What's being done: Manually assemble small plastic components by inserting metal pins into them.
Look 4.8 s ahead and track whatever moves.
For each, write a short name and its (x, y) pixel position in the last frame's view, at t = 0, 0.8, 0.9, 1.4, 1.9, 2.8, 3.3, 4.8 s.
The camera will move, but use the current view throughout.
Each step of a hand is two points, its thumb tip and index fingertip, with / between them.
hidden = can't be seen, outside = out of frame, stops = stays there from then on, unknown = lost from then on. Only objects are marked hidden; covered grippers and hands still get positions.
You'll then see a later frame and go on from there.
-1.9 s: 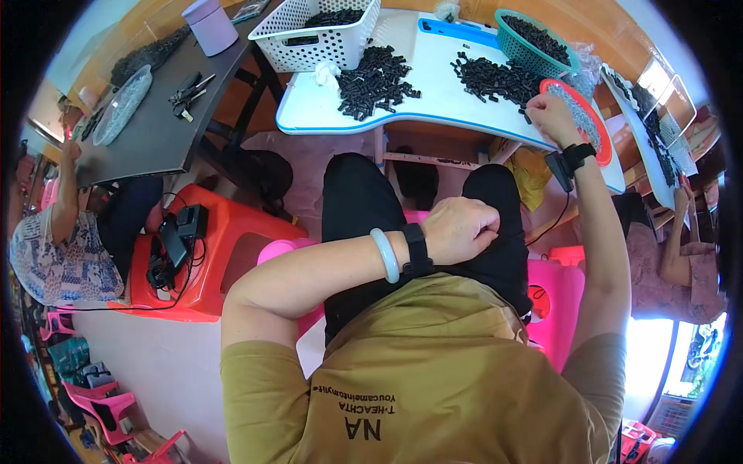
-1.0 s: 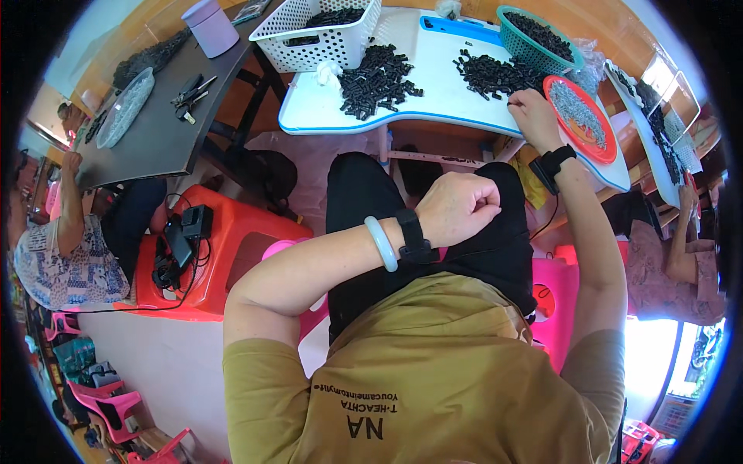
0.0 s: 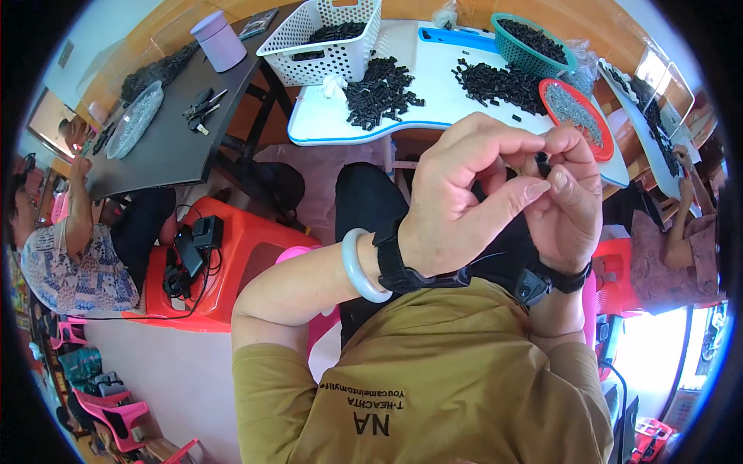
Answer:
small black plastic socket: (542, 164) (539, 206) (538, 210) (528, 221) (522, 216) (519, 212) (513, 209) (547, 207)
left hand: (528, 192)/(533, 151) (525, 226)/(535, 202) (523, 228)/(529, 212) (523, 238)/(522, 222) (517, 232)/(514, 218) (513, 227)/(512, 214) (511, 224)/(508, 212) (545, 222)/(541, 196)
right hand: (560, 174)/(553, 143) (562, 119)/(567, 122) (573, 127)/(576, 129) (566, 132)/(565, 131) (567, 131)/(571, 136) (577, 123)/(576, 122) (588, 123)/(589, 123) (573, 219)/(572, 198)

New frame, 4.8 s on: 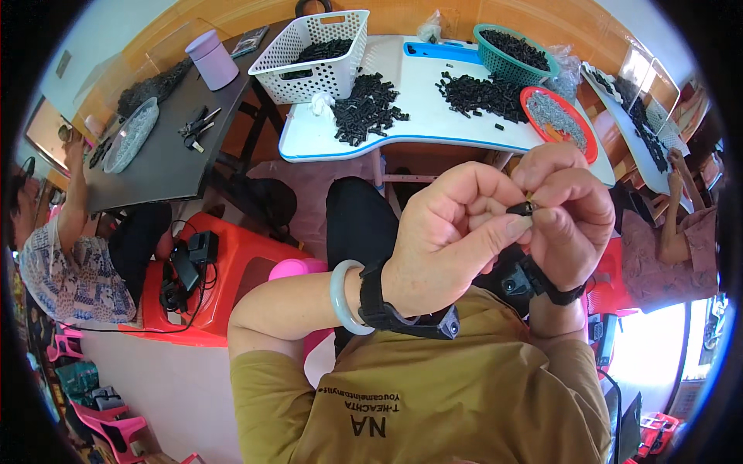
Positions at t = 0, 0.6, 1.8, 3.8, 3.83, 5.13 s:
small black plastic socket: (519, 209) (517, 205) (517, 224) (455, 191) (455, 191) (461, 189)
black plastic sleeve: (448, 65) (448, 65) (448, 65) (448, 65) (448, 65) (423, 90)
left hand: (518, 223)/(513, 200) (515, 222)/(522, 205) (518, 237)/(520, 226) (455, 199)/(454, 189) (455, 199)/(454, 189) (461, 196)/(460, 185)
right hand: (544, 218)/(542, 199) (526, 208)/(525, 187) (477, 113)/(467, 105) (455, 114)/(449, 105) (456, 114)/(450, 106) (436, 94)/(428, 93)

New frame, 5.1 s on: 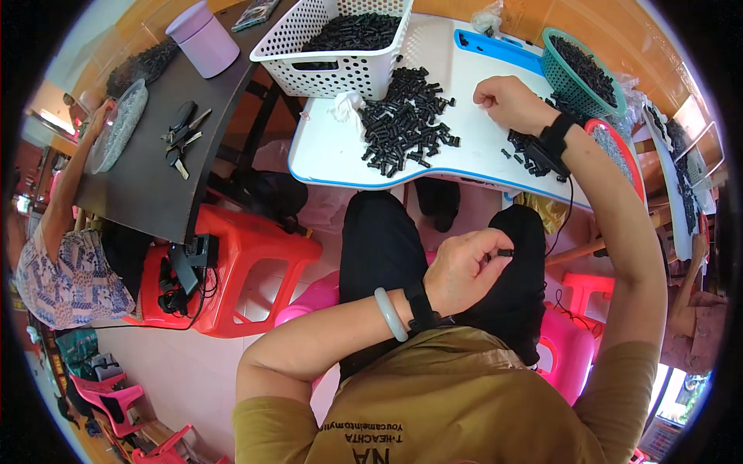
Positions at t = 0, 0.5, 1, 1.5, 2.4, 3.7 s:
small black plastic socket: (505, 253) (536, 271) (558, 383) stops
black plastic sleeve: (481, 106) (593, 354) hidden hidden hidden outside
left hand: (503, 261)/(506, 248) (534, 284)/(537, 269) (556, 395)/(566, 374) (553, 389)/(556, 375) (551, 390)/(549, 379) (551, 387)/(547, 374)
right hand: (491, 107)/(481, 104) (572, 236)/(572, 200) (584, 394)/(597, 383) (574, 384)/(588, 382) (579, 395)/(591, 379) (586, 403)/(592, 374)

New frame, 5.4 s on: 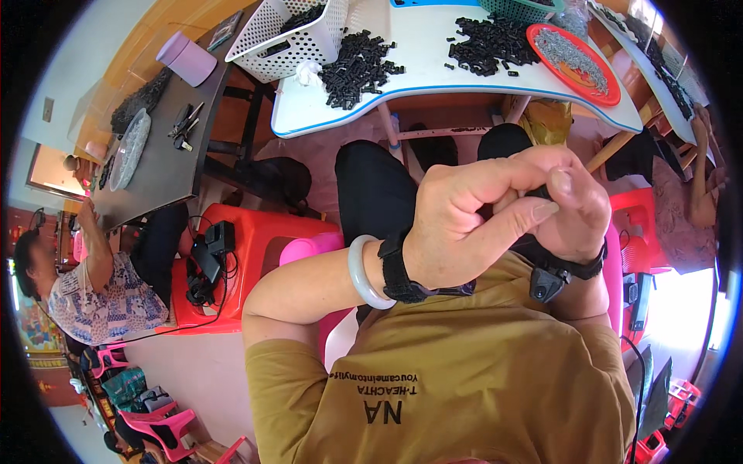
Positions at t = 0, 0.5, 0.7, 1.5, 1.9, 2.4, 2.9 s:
small black plastic socket: (540, 194) (542, 180) (542, 175) (544, 156) (545, 141) hidden hidden
left hand: (529, 214)/(539, 188) (530, 203)/(540, 182) (526, 191)/(534, 173) (527, 188)/(531, 168) (527, 179)/(532, 162) (563, 215)/(559, 210) (563, 146)/(556, 153)
right hand: (562, 177)/(509, 193) (537, 175)/(508, 179) (534, 166)/(512, 174) (549, 127)/(522, 144) (558, 114)/(539, 127) (365, 5)/(372, 18) outside

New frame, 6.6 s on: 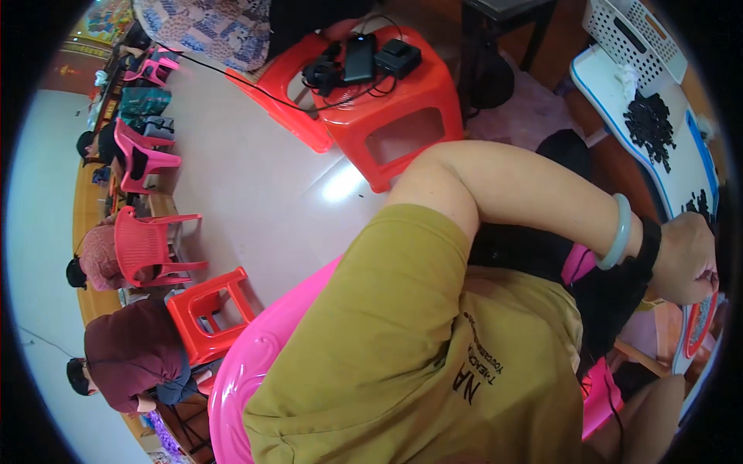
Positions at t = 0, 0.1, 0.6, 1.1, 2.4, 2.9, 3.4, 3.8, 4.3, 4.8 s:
small black plastic socket: hidden hidden hidden hidden (691, 260) (693, 259) (694, 338) (693, 323) (695, 288) (676, 283)
left hand: (703, 289)/(704, 288) (703, 289)/(706, 292) (698, 291)/(701, 286) (696, 240)/(696, 237) (677, 235)/(678, 232) (672, 250)/(679, 239) (680, 324)/(702, 308) (680, 330)/(700, 320) (687, 297)/(697, 288) (669, 290)/(676, 281)

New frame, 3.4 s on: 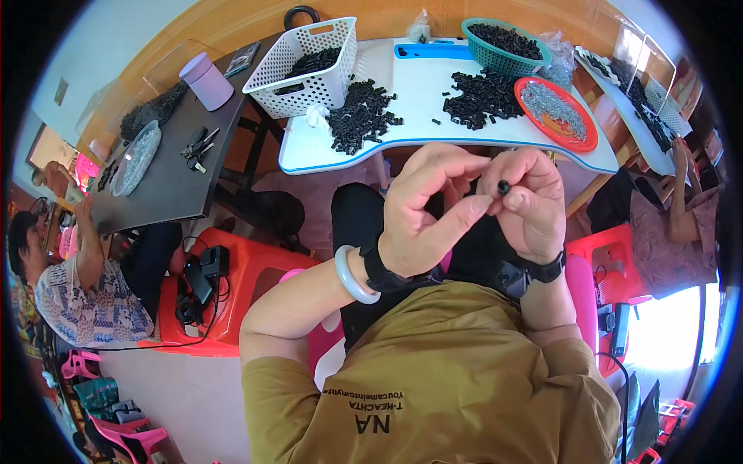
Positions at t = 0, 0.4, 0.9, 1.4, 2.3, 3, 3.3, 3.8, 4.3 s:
small black plastic socket: (504, 187) (483, 187) (458, 168) (466, 179) (472, 182) (494, 200) (505, 211) (503, 219) (467, 195)
small silver metal pin: hidden hidden hidden hidden hidden (501, 171) (516, 192) (519, 205) (510, 193)
left hand: (480, 205)/(479, 166) (482, 209)/(484, 176) (462, 183)/(460, 166) (466, 191)/(465, 178) (472, 195)/(470, 184) (491, 217)/(486, 194) (492, 236)/(493, 211) (489, 238)/(488, 212) (473, 206)/(484, 175)
right hand: (509, 200)/(507, 180) (499, 196)/(496, 181) (489, 115)/(488, 117) (546, 120)/(551, 120) (553, 111)/(550, 106) (512, 173)/(501, 155) (532, 196)/(515, 182) (539, 202)/(518, 191) (529, 188)/(506, 181)

